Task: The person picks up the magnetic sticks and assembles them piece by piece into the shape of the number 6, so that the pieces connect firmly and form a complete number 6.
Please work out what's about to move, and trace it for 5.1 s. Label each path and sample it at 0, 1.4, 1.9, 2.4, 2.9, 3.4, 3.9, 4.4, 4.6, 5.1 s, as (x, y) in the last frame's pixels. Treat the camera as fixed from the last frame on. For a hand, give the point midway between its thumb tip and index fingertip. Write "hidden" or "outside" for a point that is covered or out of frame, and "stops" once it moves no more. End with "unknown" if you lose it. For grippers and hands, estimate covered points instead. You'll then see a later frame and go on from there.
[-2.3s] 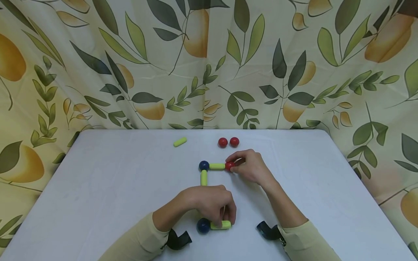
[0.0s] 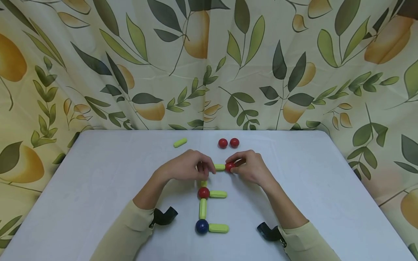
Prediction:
left hand: (218, 176) (213, 166) stops
right hand: (236, 166) (236, 166) (236, 166) (236, 165) (236, 165) (239, 153) (242, 139) (240, 141) (241, 142) (245, 147)

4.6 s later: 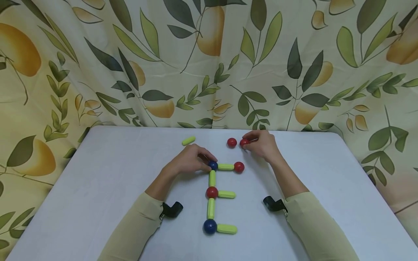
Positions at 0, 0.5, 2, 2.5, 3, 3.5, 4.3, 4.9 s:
red magnetic ball: (244, 144) (249, 149) (245, 193) stops
right hand: (250, 142) (255, 147) (248, 193) (245, 197) (244, 197) (244, 198) (245, 196) (245, 193)

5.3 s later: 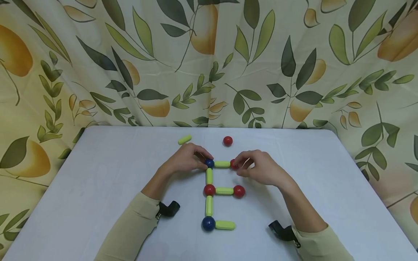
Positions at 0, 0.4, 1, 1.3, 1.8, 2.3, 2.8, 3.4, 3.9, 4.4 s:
left hand: (217, 163) (218, 163) (218, 163) (218, 163) (218, 163) (212, 158) (203, 148) (200, 144) (196, 139) (195, 138)
right hand: (243, 170) (242, 158) (242, 162) stops

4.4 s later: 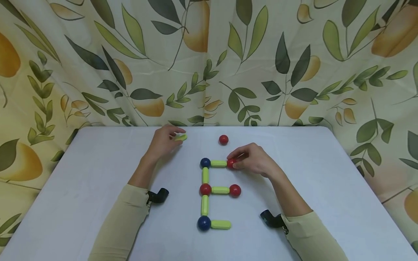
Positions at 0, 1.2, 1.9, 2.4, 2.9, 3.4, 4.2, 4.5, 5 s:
lime green magnetic stick: (181, 138) (180, 141) (182, 143) (194, 150) (207, 161) (225, 182) (236, 205) stops
left hand: (190, 137) (189, 141) (192, 141) (204, 147) (218, 158) (234, 178) (245, 202) stops

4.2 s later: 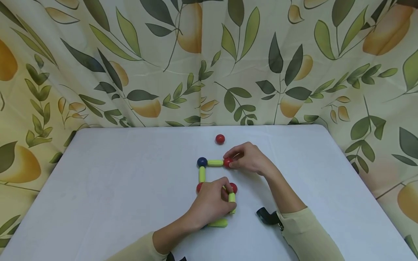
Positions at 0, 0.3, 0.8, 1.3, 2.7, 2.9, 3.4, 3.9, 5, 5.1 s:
left hand: (241, 200) (241, 201) (242, 202) (241, 202) (210, 160) (211, 162) (211, 163) (211, 163) (208, 160) (208, 161)
right hand: (234, 161) (234, 161) (234, 161) (234, 161) (234, 162) (233, 162) (234, 162) (234, 162) (227, 139) (225, 140)

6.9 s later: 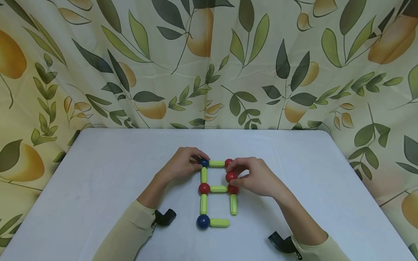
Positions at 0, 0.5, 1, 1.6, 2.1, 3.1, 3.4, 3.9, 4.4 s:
red magnetic ball: (232, 178) (233, 197) (235, 214) (236, 222) stops
right hand: (236, 177) (236, 198) (239, 214) (238, 226) (236, 226) (236, 199) (238, 185) stops

